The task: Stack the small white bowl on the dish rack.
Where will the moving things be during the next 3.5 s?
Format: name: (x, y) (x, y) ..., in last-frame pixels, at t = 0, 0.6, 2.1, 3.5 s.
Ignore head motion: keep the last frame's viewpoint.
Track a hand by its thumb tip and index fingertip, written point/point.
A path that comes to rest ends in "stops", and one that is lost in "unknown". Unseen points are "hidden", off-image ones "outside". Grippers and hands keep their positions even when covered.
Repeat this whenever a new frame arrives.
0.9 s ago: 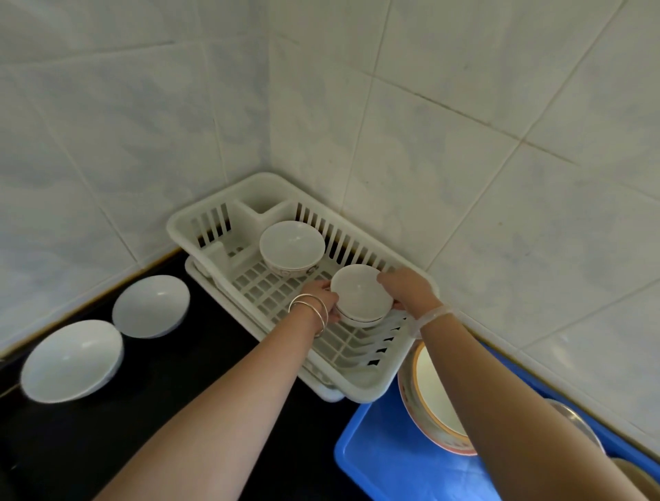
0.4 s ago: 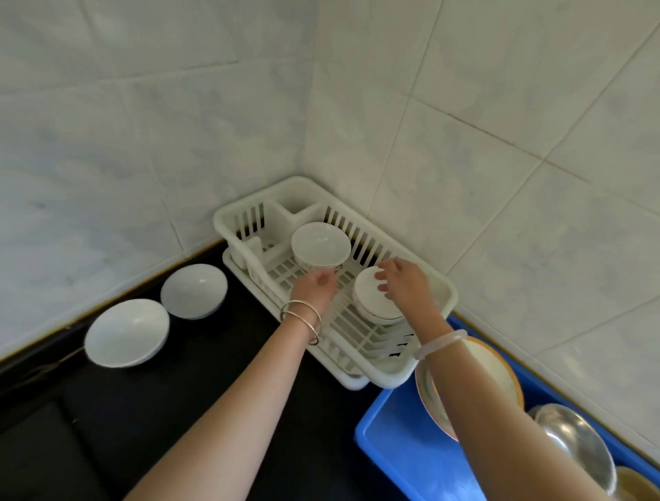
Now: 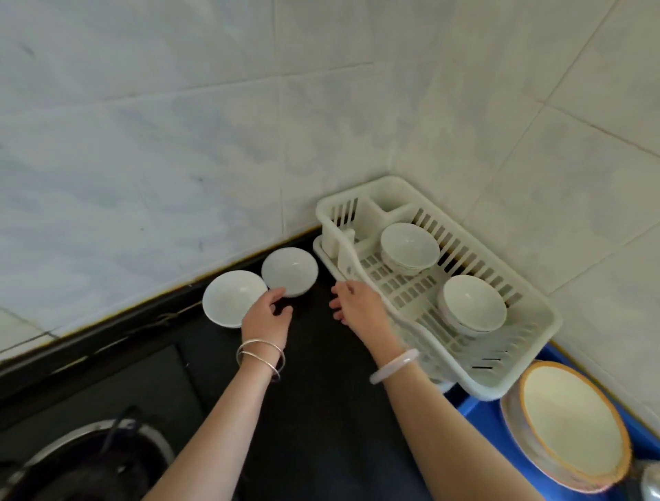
wider shallow white bowl: (234, 299) (234, 300) (236, 304) (407, 295)
small shallow white bowl: (290, 272) (286, 272) (233, 296) (410, 289)
left hand: (290, 306)/(283, 288) (213, 319)/(202, 301) (202, 302)/(201, 295) (385, 274)/(394, 271)
right hand: (338, 284)/(331, 291) (307, 284)/(302, 289) (258, 294)/(256, 284) (426, 310)/(425, 307)

